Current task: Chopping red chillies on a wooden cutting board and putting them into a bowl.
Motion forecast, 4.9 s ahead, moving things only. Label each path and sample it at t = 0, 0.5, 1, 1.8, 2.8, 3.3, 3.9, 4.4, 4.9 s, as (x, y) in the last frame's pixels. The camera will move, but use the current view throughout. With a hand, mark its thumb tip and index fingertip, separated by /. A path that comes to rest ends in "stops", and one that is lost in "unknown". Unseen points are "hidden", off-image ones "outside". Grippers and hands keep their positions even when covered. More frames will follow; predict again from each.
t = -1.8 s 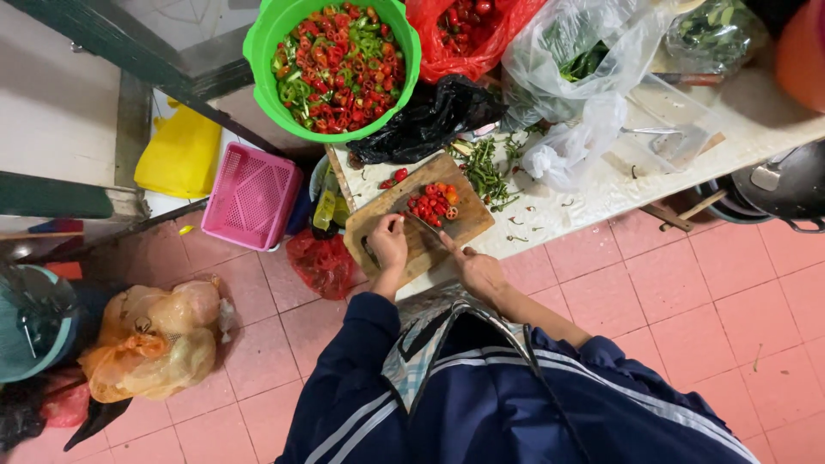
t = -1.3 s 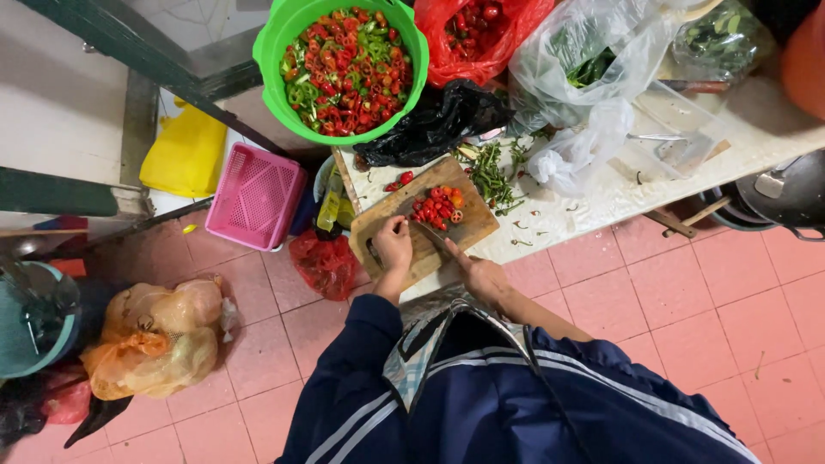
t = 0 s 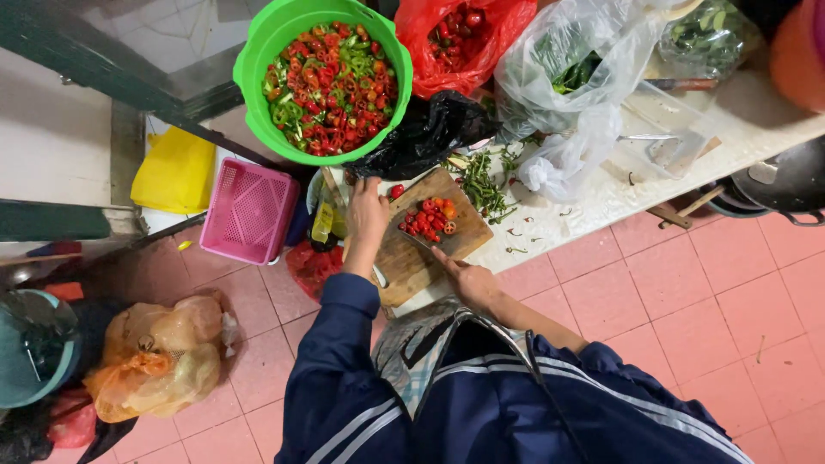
red-handled knife: (427, 246) (438, 236) (439, 234) (450, 239) (424, 238) (428, 237) (430, 238) (427, 241) (418, 237)
small red chilli: (384, 197) (381, 203) (383, 201) (389, 204) (393, 234) (394, 232) (398, 230) (395, 231) (392, 233)
plump red chilli: (397, 191) (381, 200) (399, 202) stops
left hand: (382, 198)/(380, 183) (386, 205)/(387, 194) (388, 198)/(381, 194) (391, 198)/(390, 189) (402, 229)/(398, 229) stops
right hand: (446, 273)/(434, 249) (461, 266)/(448, 241) (460, 263)/(450, 237) (478, 267)/(462, 234) (452, 271)/(437, 244) (459, 268)/(440, 240) (456, 269)/(441, 242) (450, 271)/(436, 243) (437, 265)/(422, 238)

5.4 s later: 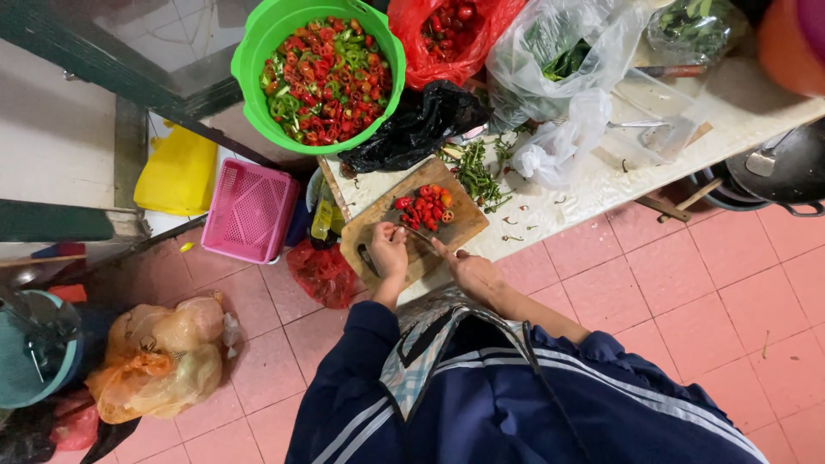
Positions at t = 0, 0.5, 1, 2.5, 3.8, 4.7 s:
plump red chilli: (402, 202) (402, 202) (405, 204) (400, 224) (397, 231) (398, 235)
left hand: (403, 229)/(395, 225) (400, 226)/(394, 225) (412, 207)/(409, 195) (404, 223)/(396, 223) (402, 226)/(400, 227) (400, 229)/(395, 227)

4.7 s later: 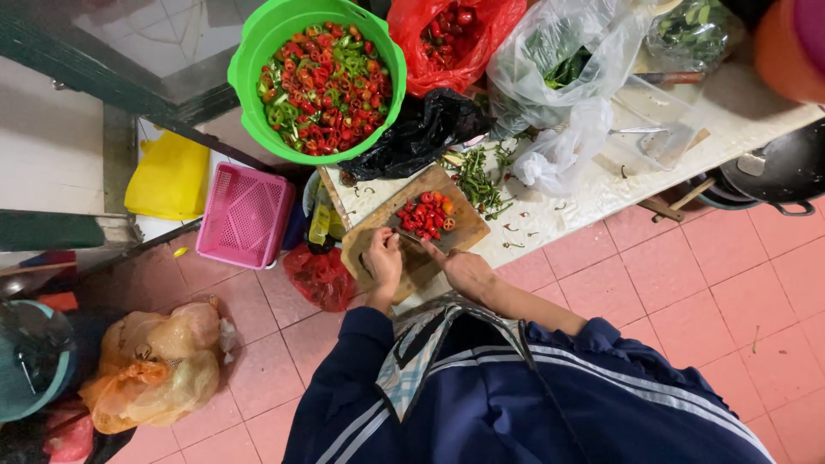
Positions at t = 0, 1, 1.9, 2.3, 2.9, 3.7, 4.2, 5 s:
wooden cutting board: (415, 232) (415, 232) (386, 237) (376, 239) (290, 167) (316, 265) (413, 235) (419, 224)
red-handled knife: (419, 241) (451, 238) (473, 219) (492, 217) (312, 168) (464, 146) (439, 217) (439, 237)
pile of chopped red chillies: (427, 215) (427, 215) (397, 210) (387, 208) (292, 121) (312, 69) hidden hidden
left hand: (396, 233)/(390, 231) (447, 170)/(446, 150) unknown
right hand: (451, 263)/(428, 241) (469, 264)/(456, 238) (504, 242)/(491, 225) (498, 230)/(491, 218) (349, 179)/(325, 158) (483, 166)/(476, 139) (461, 229)/(466, 219) (455, 242)/(449, 230)

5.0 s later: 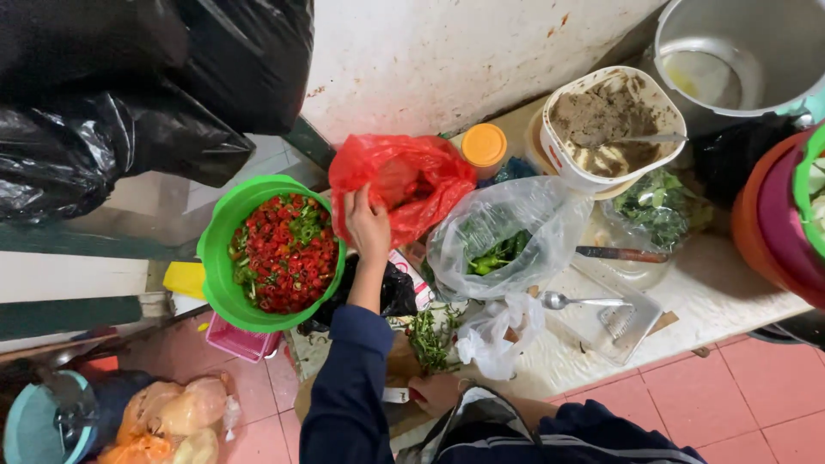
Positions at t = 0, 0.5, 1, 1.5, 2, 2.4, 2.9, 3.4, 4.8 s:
red-handled knife: (402, 394) (410, 393) (422, 396) (423, 374) (330, 398) (339, 424) (419, 414) (383, 416) (381, 397)
few orange-red chillies: hidden hidden hidden (333, 402) outside outside (360, 407) (368, 378) (371, 375)
left hand: (377, 208)/(371, 187) (401, 236)/(399, 233) (404, 214)/(396, 206) (334, 366)/(338, 365) outside outside (367, 396)/(361, 389) (376, 370)/(370, 369) (377, 369)/(373, 372)
right hand: (418, 400)/(413, 387) (415, 401)/(409, 389) (414, 399)/(416, 392) (436, 382)/(428, 372) (358, 413)/(354, 396) (358, 449)/(368, 433) (429, 447)/(433, 426) (412, 454)/(395, 420) (405, 431)/(388, 398)

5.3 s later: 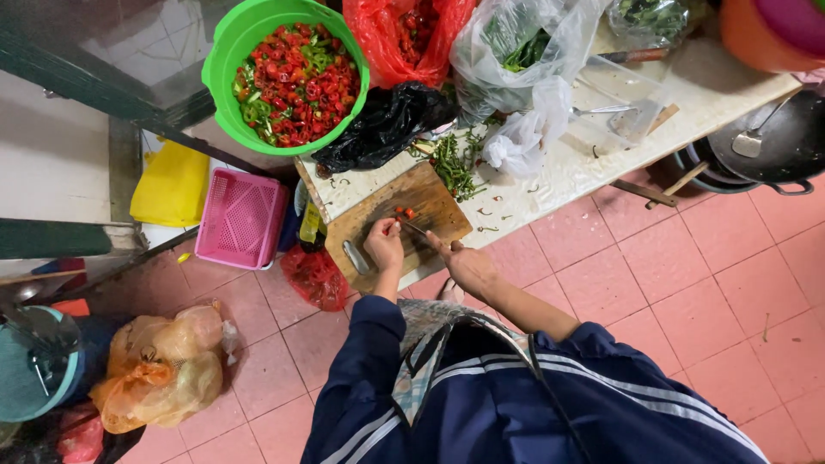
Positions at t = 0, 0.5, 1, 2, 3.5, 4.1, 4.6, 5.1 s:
red-handled knife: (419, 229) (417, 235) (445, 233) (411, 233) (415, 234) (410, 241) (418, 248) (439, 234)
left hand: (396, 225)/(394, 222) (393, 226)/(391, 223) (447, 153)/(449, 141) (390, 227)/(386, 223) (389, 225)/(386, 223) (386, 223)/(385, 223) (395, 189)/(391, 177) (399, 234)/(394, 229)
right hand: (454, 261)/(432, 236) (437, 254)/(419, 232) (460, 261)/(449, 238) (443, 264)/(423, 241) (439, 262)/(426, 238) (434, 260)/(418, 236) (443, 274)/(426, 249) (460, 265)/(450, 241)

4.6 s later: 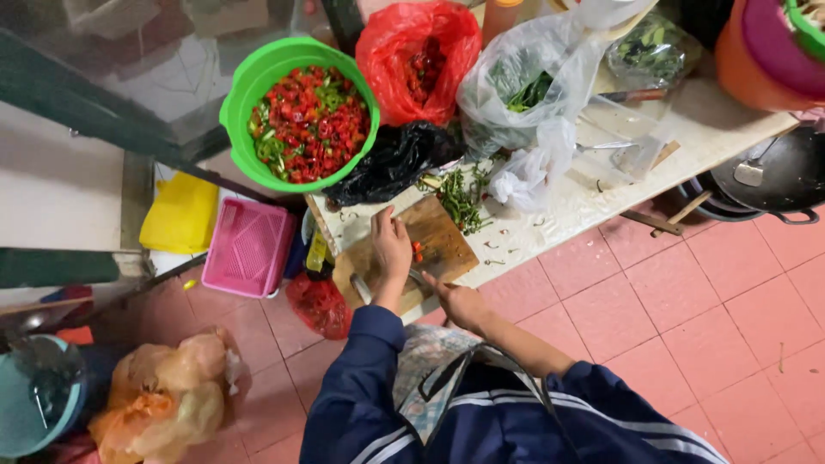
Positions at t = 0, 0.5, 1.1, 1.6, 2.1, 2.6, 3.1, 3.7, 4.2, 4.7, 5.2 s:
wooden cutting board: (406, 258) (406, 258) (398, 264) (367, 278) (282, 238) (386, 293) (432, 274) stops
red-handled knife: (420, 277) (441, 265) (444, 263) (399, 292) (319, 157) (402, 235) (454, 223) stops
nearly empty red plastic bag: (318, 304) (318, 304) (318, 304) (318, 304) (318, 304) (318, 304) (318, 304) (309, 308) (282, 333) (273, 411) (335, 289)
few orange-red chillies: (416, 251) (416, 251) (408, 254) (373, 263) hidden hidden hidden hidden hidden hidden hidden
left hand: (398, 218)/(394, 206) (400, 261)/(396, 255) (356, 275)/(330, 272) (331, 314)/(307, 304) (273, 282)/(225, 287) (362, 322)/(339, 313) (369, 335)/(350, 333) (355, 390)/(348, 389) (303, 405)/(312, 397) (273, 333)/(280, 326) (289, 314)/(280, 301)
right hand: (444, 302)/(427, 277) (461, 294)/(451, 269) (460, 292)/(450, 264) (428, 303)/(411, 286) (345, 179)/(335, 162) (416, 245)/(403, 231) (357, 305)/(359, 304) (335, 311)/(334, 293) (307, 373)/(311, 372) (222, 434)/(238, 417) (466, 295)/(471, 289)

